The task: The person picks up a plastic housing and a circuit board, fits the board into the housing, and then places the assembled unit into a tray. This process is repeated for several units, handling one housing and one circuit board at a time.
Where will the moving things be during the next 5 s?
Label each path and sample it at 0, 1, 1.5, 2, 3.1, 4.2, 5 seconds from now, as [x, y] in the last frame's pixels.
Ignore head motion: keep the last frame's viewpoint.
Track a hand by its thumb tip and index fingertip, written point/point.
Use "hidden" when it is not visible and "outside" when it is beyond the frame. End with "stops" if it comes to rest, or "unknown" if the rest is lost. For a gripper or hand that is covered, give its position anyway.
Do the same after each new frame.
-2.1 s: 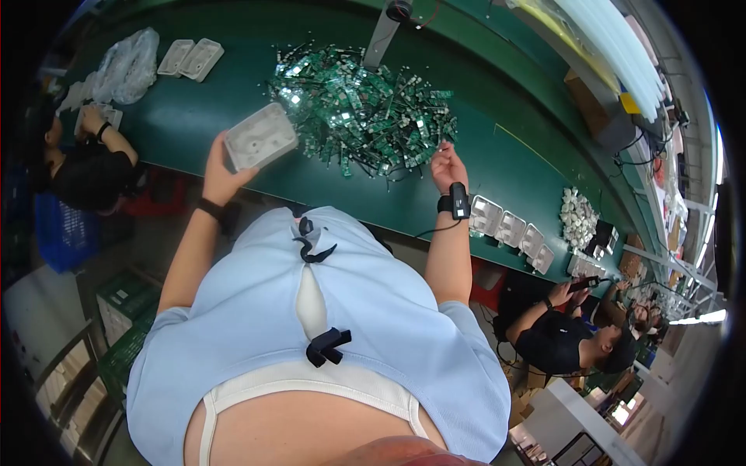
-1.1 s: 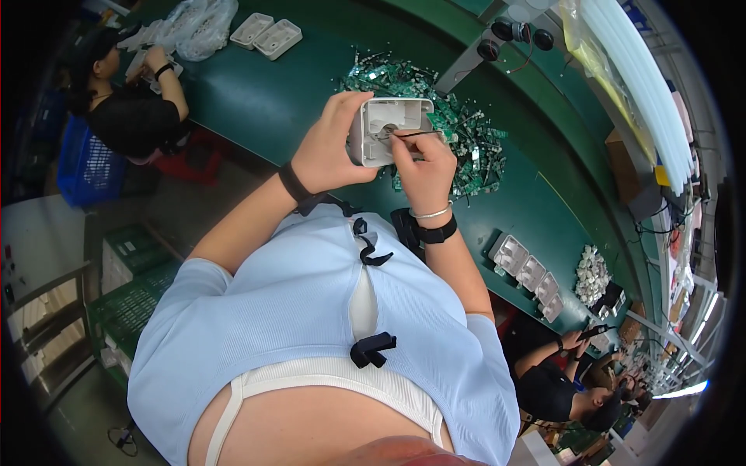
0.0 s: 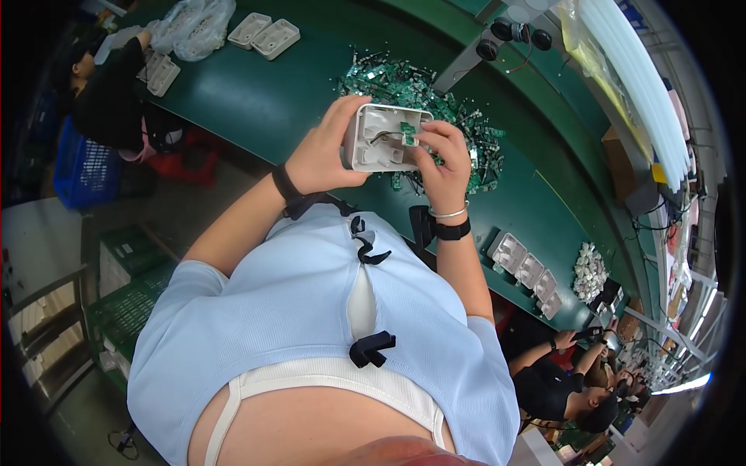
white plastic housing: [388, 137] [368, 133] [383, 164] [451, 232] [516, 255] stops
white plastic housing: [275, 38] [275, 38] [275, 38] [280, 46] [322, 163] [395, 134] [388, 131]
white plastic housing: [249, 30] [249, 30] [249, 30] [256, 36] [293, 139] stops
green circuit board with wire: [409, 134] [359, 167] [369, 189] [434, 247] [507, 271] stops
green circuit board with wire: hidden hidden hidden hidden hidden [447, 150] [428, 151]
left hand: [363, 168]/[368, 99] [351, 171]/[348, 107] [295, 78]/[277, 45] [277, 64]/[262, 44] [318, 190]/[302, 169] [371, 162]/[368, 97] [369, 160]/[374, 96]
right hand: [417, 145]/[420, 135] [367, 171]/[369, 161] [376, 205]/[378, 201] [436, 257]/[436, 252] [470, 202]/[471, 203] [403, 150]/[402, 142] [379, 150]/[379, 147]

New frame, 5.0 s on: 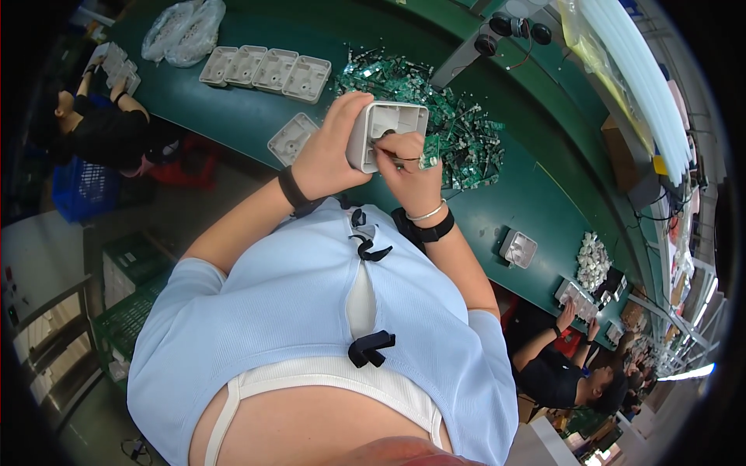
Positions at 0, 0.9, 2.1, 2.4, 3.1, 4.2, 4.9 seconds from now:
white plastic housing: [389, 134] [381, 136] [347, 127] [386, 171] [496, 233] [515, 242] [515, 242]
white plastic housing: [293, 139] [293, 139] [293, 139] [293, 139] [295, 140] [323, 142] [369, 126]
green circuit board with wire: [430, 151] [425, 126] [341, 162] [378, 202] [484, 250] [504, 259] [504, 259]
green circuit board with wire: hidden hidden hidden hidden hidden [446, 178] [430, 134]
left hand: [371, 162]/[373, 98] [357, 166]/[359, 100] [349, 165]/[339, 102] [322, 176]/[324, 126] [293, 172]/[273, 129] [307, 172]/[295, 125] [349, 156]/[334, 97]
right hand: [380, 151]/[381, 149] [413, 141]/[425, 128] [360, 166]/[362, 159] [384, 204]/[386, 202] [486, 249]/[484, 247] [447, 175]/[444, 177] [446, 131]/[444, 122]

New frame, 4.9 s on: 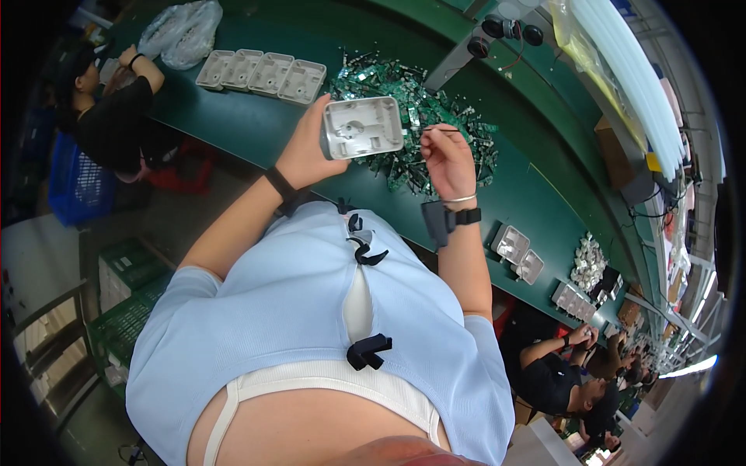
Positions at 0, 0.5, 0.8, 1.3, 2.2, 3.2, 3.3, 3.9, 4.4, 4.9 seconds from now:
white plastic housing: [364, 127] [374, 129] [374, 129] [369, 127] [369, 131] [355, 122] [355, 122] [367, 135] [469, 225] [488, 229]
green circuit board with wire: [424, 135] [414, 118] [407, 118] [382, 114] [388, 117] [358, 161] [357, 161] [360, 169] [454, 242] [475, 245]
left hand: [345, 158]/[329, 99] [356, 163]/[348, 97] [357, 163]/[351, 97] [357, 162]/[349, 97] [346, 165]/[345, 97] [348, 162]/[328, 97] [347, 162]/[327, 98] [351, 168]/[347, 109] [307, 109]/[301, 89] [303, 107]/[298, 102]
right hand: [440, 132]/[438, 123] [381, 142]/[381, 134] [382, 141]/[382, 134] [371, 141]/[371, 136] [406, 139]/[414, 121] [367, 174]/[366, 158] [366, 174]/[366, 159] [372, 173]/[369, 165] [454, 246]/[453, 241] [477, 249]/[475, 245]

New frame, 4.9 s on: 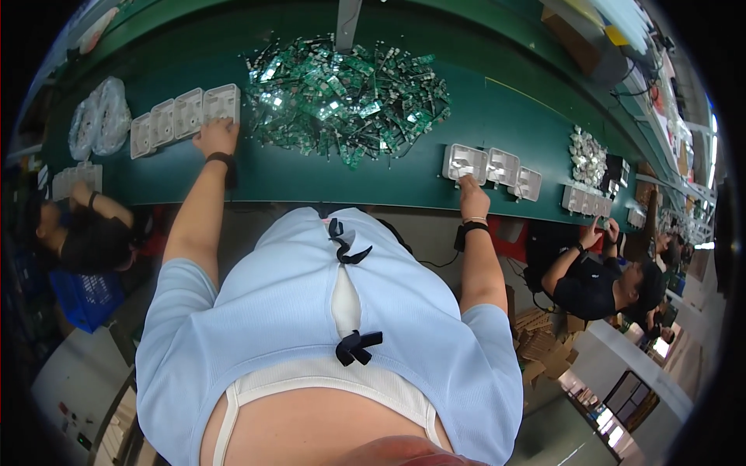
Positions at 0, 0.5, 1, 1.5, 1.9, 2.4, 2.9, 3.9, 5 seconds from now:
white plastic housing: [465, 163] [449, 174] stops
white plastic housing: [221, 106] [233, 165] [237, 170] [226, 161] [215, 147] [204, 153] [207, 156] [200, 159] [196, 157]
green circuit board with wire: [458, 184] [482, 185] stops
green circuit board with wire: hidden hidden [371, 147] [348, 130] [270, 102] [250, 110] [265, 122] [248, 148] [242, 175]
left hand: [235, 125]/[229, 123] [247, 190]/[243, 183] [258, 196]/[246, 180] [251, 186]/[210, 161] [265, 169]/[219, 117] [267, 166]/[221, 114] [266, 170]/[222, 115] [265, 170]/[222, 117] [259, 171]/[210, 125]
right hand: [464, 185]/[461, 181] [410, 160]/[411, 143] [380, 136]/[377, 138] [370, 123]/[366, 124] [281, 129]/[278, 124] [272, 137]/[266, 133] [294, 117]/[294, 108] [280, 141]/[259, 137] [277, 165]/[271, 153]

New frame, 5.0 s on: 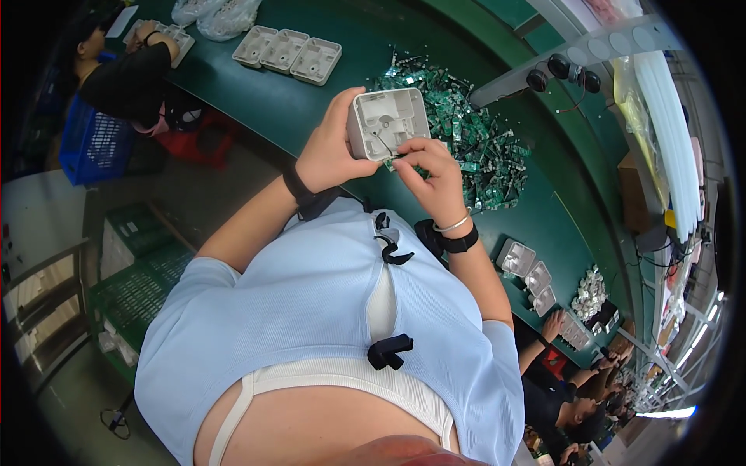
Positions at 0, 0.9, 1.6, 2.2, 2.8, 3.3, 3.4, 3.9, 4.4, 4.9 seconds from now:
white plastic housing: [389, 122] [454, 213] [502, 249] [514, 257] stops
white plastic housing: [316, 61] [316, 61] [319, 76] [332, 145] [341, 148] [361, 138] [368, 136] [388, 125] [405, 124] [406, 120]
white plastic housing: [284, 50] [284, 50] [290, 62] [306, 119] stops
green circuit board with wire: [393, 163] [436, 239] [485, 264] [501, 268] hidden hidden hidden hidden hidden hidden
green circuit board with wire: hidden hidden hidden hidden [469, 151] [458, 125] [459, 126] [451, 125] [457, 121] [455, 113]
left hand: [374, 161]/[362, 92] [322, 89]/[298, 58] [315, 101]/[295, 84] [323, 176]/[310, 156] [332, 180]/[322, 158] [344, 171]/[336, 130] [352, 167]/[339, 120] [368, 159]/[354, 95] [382, 160]/[373, 87] [385, 156]/[378, 84]
right hand: [396, 168]/[402, 156] [436, 242]/[435, 239] [487, 266]/[485, 261] [473, 174]/[475, 173] [469, 144]/[468, 151] [470, 129]/[467, 124] [467, 130]/[461, 124] [451, 129]/[441, 122] [420, 132]/[422, 129] [414, 124]/[417, 122]

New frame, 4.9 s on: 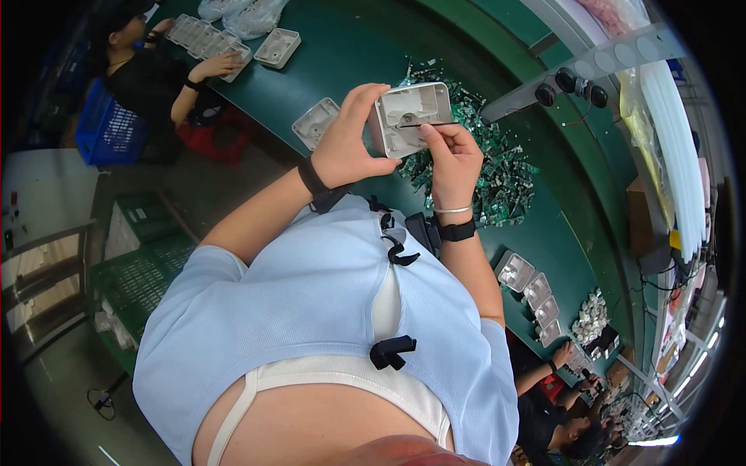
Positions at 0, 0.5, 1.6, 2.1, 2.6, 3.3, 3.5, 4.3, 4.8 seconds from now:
white plastic housing: [411, 120] [416, 125] [403, 134] [398, 130] [392, 127] [406, 139] [423, 169] [497, 256] [512, 259]
white plastic housing: [316, 122] [316, 122] [316, 122] [316, 122] [316, 122] [316, 122] [316, 122] [321, 122] [341, 142]
green circuit board with wire: [462, 120] [463, 120] [447, 124] [437, 129] [392, 170] [390, 180] [401, 204] [475, 268] hidden
left hand: [392, 158]/[388, 87] [395, 164]/[394, 93] [380, 169]/[386, 100] [371, 172]/[378, 99] [373, 167]/[373, 97] [376, 178]/[387, 115] [377, 189]/[392, 135] [317, 148]/[294, 106] [324, 166]/[313, 126]
right hand: [421, 129]/[424, 127] [416, 137]/[421, 134] [413, 150]/[425, 153] [441, 141]/[448, 128] [407, 179]/[401, 167] [395, 178]/[398, 170] [406, 206]/[408, 201] [477, 267]/[480, 265] [479, 212]/[487, 210]

